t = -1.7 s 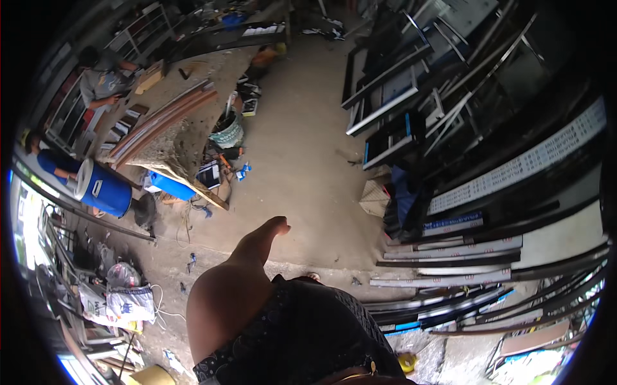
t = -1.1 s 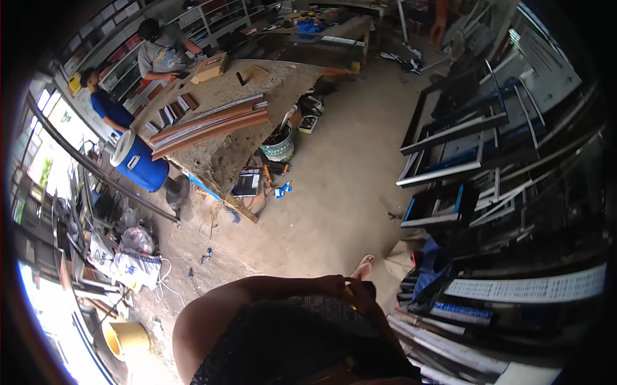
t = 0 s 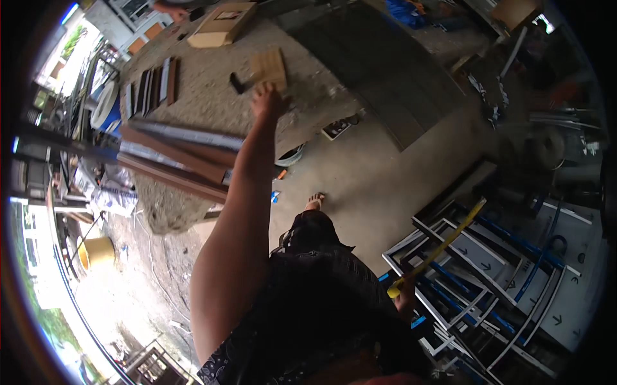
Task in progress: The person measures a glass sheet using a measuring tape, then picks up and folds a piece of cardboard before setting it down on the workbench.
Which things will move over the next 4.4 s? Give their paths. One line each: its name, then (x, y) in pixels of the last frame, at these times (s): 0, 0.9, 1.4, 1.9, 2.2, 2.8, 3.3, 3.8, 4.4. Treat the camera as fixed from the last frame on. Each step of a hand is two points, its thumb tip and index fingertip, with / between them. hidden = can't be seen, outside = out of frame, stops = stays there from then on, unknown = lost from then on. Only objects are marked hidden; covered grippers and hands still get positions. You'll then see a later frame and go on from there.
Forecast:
yellow tape measure: (394, 291) (489, 184) (482, 165) (471, 105) (460, 100) (478, 91) (472, 93) (453, 103) (461, 99)
flat piece of corrugated cardboard: (269, 69) (389, 87) (397, 87) stops
left hand: (289, 98)/(269, 85) (365, 95)/(352, 86) (385, 107)/(360, 86) (382, 150)/(379, 153) (377, 156)/(374, 161) (364, 166)/(363, 173) (368, 163)/(366, 172) (372, 160)/(370, 169) (375, 152)/(373, 154)
right hand: (410, 276)/(403, 277) (488, 170)/(483, 176) (473, 152)/(472, 157) (453, 106)/(457, 108) (444, 101)/(448, 103) (461, 91)/(467, 93) (460, 92)/(462, 93) (440, 98)/(441, 101) (442, 97)/(447, 99)

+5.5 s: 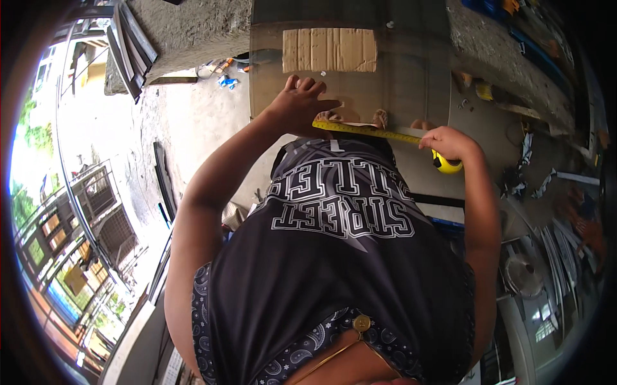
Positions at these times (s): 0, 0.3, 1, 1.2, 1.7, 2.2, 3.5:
yellow tape measure: (447, 163) (453, 151) (498, 150) (493, 147) (490, 145) (491, 152) (417, 104)
left hand: (328, 134)/(339, 101) (326, 135)/(337, 104) (332, 126)/(332, 107) (330, 127)/(330, 107) (329, 128)/(329, 107) (315, 112)/(309, 105) (310, 74)/(283, 43)
right hand: (421, 143)/(423, 149) (427, 134)/(431, 141) (482, 132)/(482, 139) (477, 130)/(477, 136) (474, 129)/(475, 136) (487, 119)/(475, 124) (412, 70)/(422, 82)

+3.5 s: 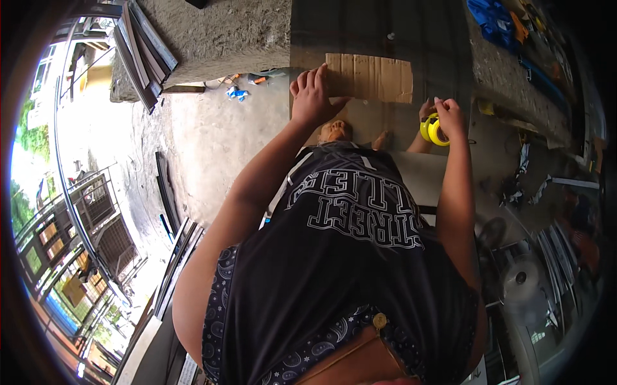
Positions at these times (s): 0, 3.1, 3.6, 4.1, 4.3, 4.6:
yellow tape measure: (439, 130) hidden hidden (515, 299) (405, 178) (387, 192)
flat piece of corrugated cardboard: (368, 78) (327, 60) (327, 60) (327, 60) (327, 60) (345, 58)

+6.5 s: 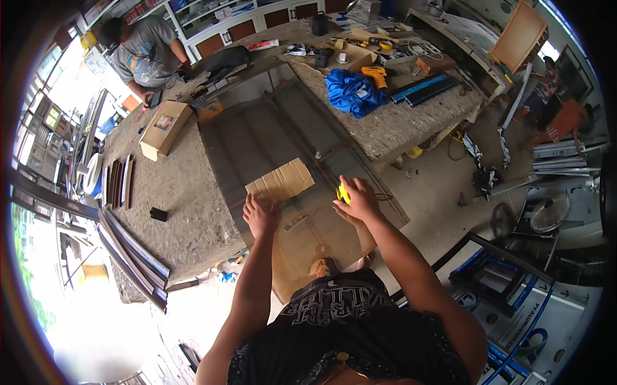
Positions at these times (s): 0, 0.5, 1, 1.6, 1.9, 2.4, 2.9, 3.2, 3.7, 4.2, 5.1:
yellow tape measure: (344, 193) (346, 196) (346, 196) (346, 196) (346, 196) (342, 200) (341, 269) (386, 278) (393, 283) (403, 279) (405, 290)
left hand: (275, 202)/(253, 195) (277, 200)/(252, 193) (278, 200)/(254, 193) (275, 198)/(249, 193) (266, 224)/(244, 220) (282, 251)/(281, 255) (328, 266)/(326, 263) (236, 224)/(241, 226) (273, 225)/(265, 221) (294, 235)/(285, 227) (294, 235)/(287, 226)
right hand: (339, 202)/(344, 177) (376, 189)/(379, 170) (393, 188)/(395, 177) (413, 188)/(409, 199) (366, 209)/(370, 193) (334, 202)/(339, 191) (333, 268)/(330, 265) (375, 274)/(376, 269) (386, 282)/(386, 287) (405, 262)/(399, 267) (401, 270)/(396, 275)

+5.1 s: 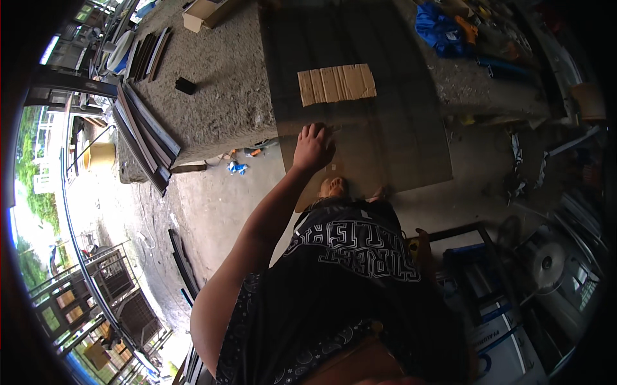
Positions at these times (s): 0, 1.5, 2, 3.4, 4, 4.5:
yellow tape measure: (415, 247) (406, 197) (452, 177) (470, 170) (467, 175) (469, 177)
left hand: (334, 143)/(330, 131) (348, 101)/(335, 84) (315, 177)/(313, 178) (274, 192)/(275, 197) (275, 192)/(277, 197) (281, 194)/(282, 198)
right hand: (421, 226)/(413, 228) (404, 205)/(409, 182) (441, 181)/(432, 168) (452, 167)/(455, 169) (448, 166)/(453, 170) (447, 167)/(448, 170)

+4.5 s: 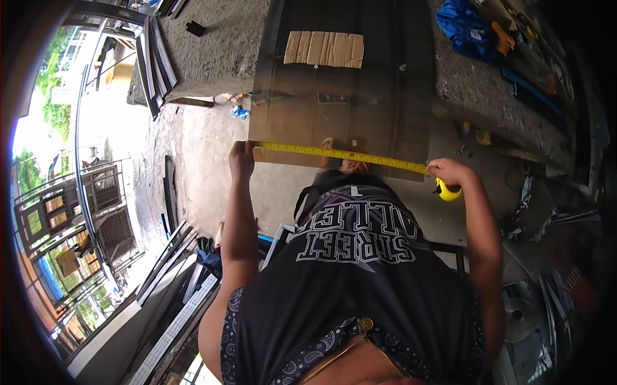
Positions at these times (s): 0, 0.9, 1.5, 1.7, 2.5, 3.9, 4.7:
yellow tape measure: (448, 190) (441, 189) (438, 188) (442, 195) (451, 185) (448, 178) (448, 177)
left hand: (248, 140)/(250, 145) (259, 152)/(260, 152) (257, 153)/(265, 149) (261, 156)/(266, 150) (249, 142)/(249, 146) stops
right hand: (428, 169)/(430, 174) (434, 177)/(439, 185) (434, 179)/(439, 186) (436, 184)/(440, 189) (429, 168)/(428, 177) (428, 164)/(426, 168) (424, 160)/(428, 168)

